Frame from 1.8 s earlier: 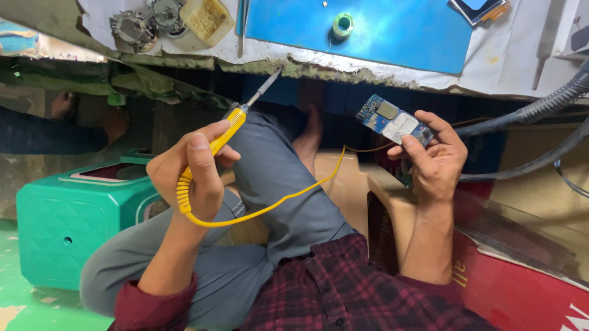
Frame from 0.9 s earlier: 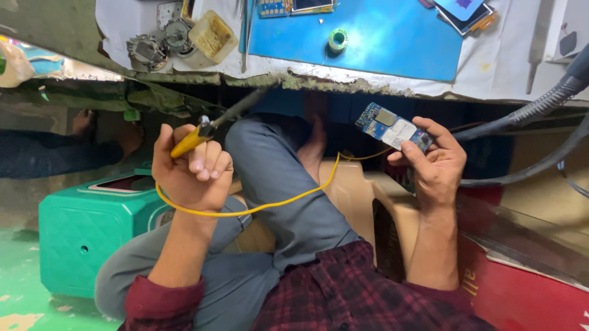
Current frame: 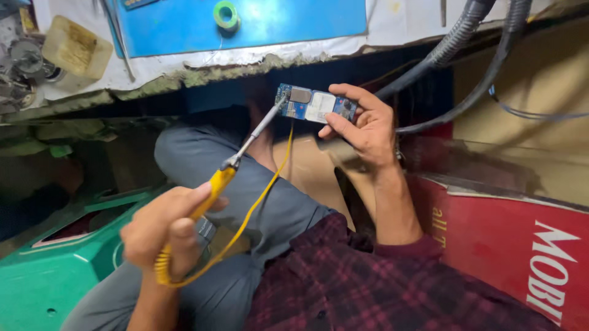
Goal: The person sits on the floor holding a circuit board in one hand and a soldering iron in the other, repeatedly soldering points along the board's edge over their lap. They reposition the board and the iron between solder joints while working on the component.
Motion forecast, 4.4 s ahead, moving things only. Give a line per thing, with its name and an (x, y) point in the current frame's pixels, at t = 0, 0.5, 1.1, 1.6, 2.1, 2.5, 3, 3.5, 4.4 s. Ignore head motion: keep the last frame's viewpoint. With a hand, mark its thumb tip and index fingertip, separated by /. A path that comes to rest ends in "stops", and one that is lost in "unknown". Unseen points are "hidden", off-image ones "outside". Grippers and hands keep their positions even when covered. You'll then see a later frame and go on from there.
yellow soldering iron: (222, 177) (226, 172) (225, 171) (226, 170) (229, 169) (225, 169) (223, 168) (231, 160) (351, 117)
blue circuit board with white label: (315, 105) (315, 105) (316, 105) (315, 105) (316, 104) (316, 103) (315, 103) (305, 109) (303, 115)
left hand: (182, 214)/(202, 183) (201, 200)/(212, 175) (199, 199)/(212, 173) (199, 199)/(212, 174) (207, 198)/(215, 173) (203, 200)/(213, 174) (201, 201)/(210, 174) (242, 197)/(228, 175) (341, 157)/(347, 124)
right hand: (332, 117)/(335, 89) (329, 118)/(333, 90) (330, 118)/(332, 88) (329, 118)/(332, 89) (329, 117)/(332, 88) (329, 117)/(332, 88) (330, 115)/(332, 87) (318, 120)/(317, 92) (311, 123)/(311, 100)

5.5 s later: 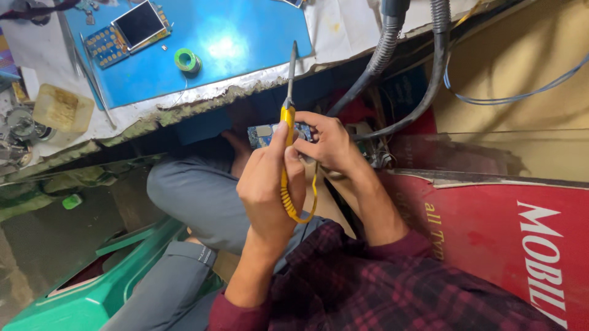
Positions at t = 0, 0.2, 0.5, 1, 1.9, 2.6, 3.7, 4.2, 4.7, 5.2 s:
yellow soldering iron: (288, 116) (285, 123) (249, 131) (250, 133) (262, 108) (192, 189) (203, 191) (160, 225) (139, 197) (141, 195)
blue circuit board with white label: (278, 135) (277, 137) (281, 137) (281, 138) (292, 132) (281, 135) (282, 134) (281, 134) (285, 130) (285, 132)
left hand: (289, 149)/(282, 122) (283, 156)/(277, 128) (222, 165)/(233, 140) (227, 157)/(241, 142) (277, 145)/(262, 114) (179, 205)/(186, 194) (190, 202)/(198, 202) (158, 278)/(148, 240) (129, 236)/(125, 206) (129, 233)/(126, 204)

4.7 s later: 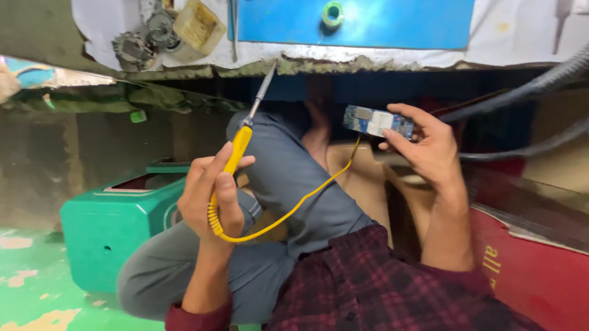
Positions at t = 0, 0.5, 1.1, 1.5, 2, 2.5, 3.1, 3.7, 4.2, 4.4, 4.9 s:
yellow soldering iron: (243, 138) (242, 137) (241, 135) (236, 135) (232, 134) (237, 135) (221, 104) (208, 98) (217, 103) (223, 105) (194, 100)
left hand: (225, 171)/(227, 143) (222, 168)/(226, 141) (219, 168)/(225, 139) (213, 167)/(221, 139) (206, 167)/(217, 137) (209, 166)/(222, 140) (187, 111)/(206, 108) (172, 90)/(187, 104) (190, 99)/(201, 111) (201, 106)/(207, 112) (148, 98)/(167, 101)

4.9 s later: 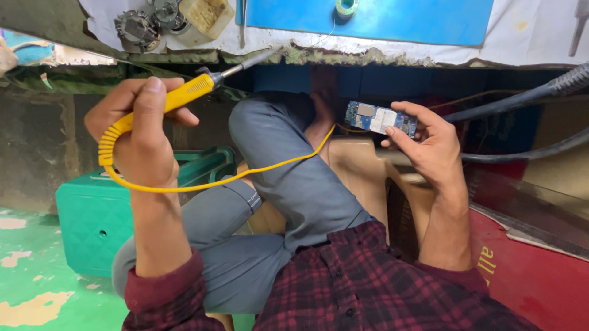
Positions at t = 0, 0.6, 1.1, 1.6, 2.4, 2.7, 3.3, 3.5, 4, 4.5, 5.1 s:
yellow soldering iron: (199, 86) (214, 89) (223, 92) (219, 92) (226, 96) (220, 93) (218, 94) (224, 95) (224, 93) (224, 95) (230, 96)
left hand: (151, 81)/(170, 86) (176, 84)/(191, 87) (192, 89)/(204, 91) (180, 86)/(201, 87) (203, 96)/(213, 94) (187, 90)/(202, 90) (185, 92)/(201, 90) (193, 91)/(208, 91) (191, 89)/(207, 89) (192, 91)/(209, 91) (204, 96)/(216, 95)

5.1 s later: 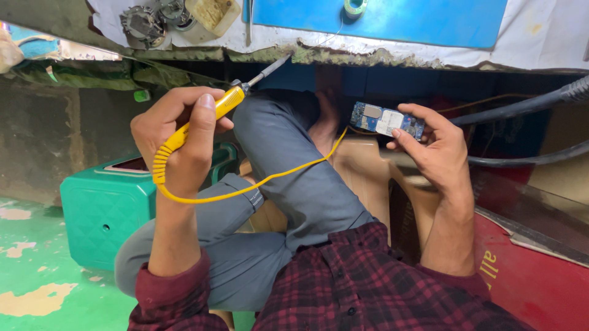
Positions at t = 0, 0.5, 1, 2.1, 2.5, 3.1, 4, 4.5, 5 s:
yellow soldering iron: (233, 97) (226, 99) (229, 99) (293, 156) (301, 155) stops
left hand: (207, 97)/(219, 96) (191, 99)/(209, 98) (195, 97)/(213, 95) (275, 166)/(275, 153) (284, 167)/(287, 154) stops
right hand: (396, 134)/(400, 107) (398, 131)/(403, 105) (398, 131)/(403, 104) (406, 137)/(415, 109) stops

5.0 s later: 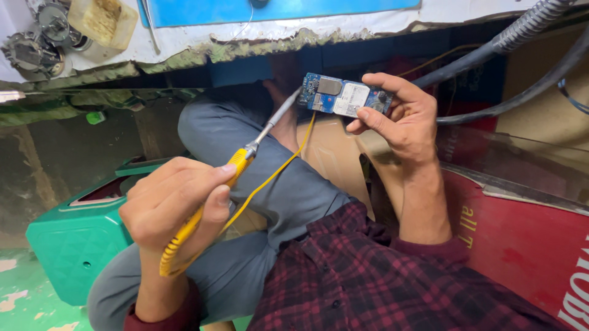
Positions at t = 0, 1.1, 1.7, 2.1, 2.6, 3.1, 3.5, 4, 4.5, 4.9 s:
left hand: (225, 178)/(224, 164) (228, 182)/(226, 168) (226, 183)/(226, 169) (226, 183)/(227, 168) (225, 184)/(227, 169) (227, 184)/(229, 170) (228, 183)/(230, 170) (232, 185)/(231, 172) (236, 185)/(234, 173) (232, 183)/(231, 168)

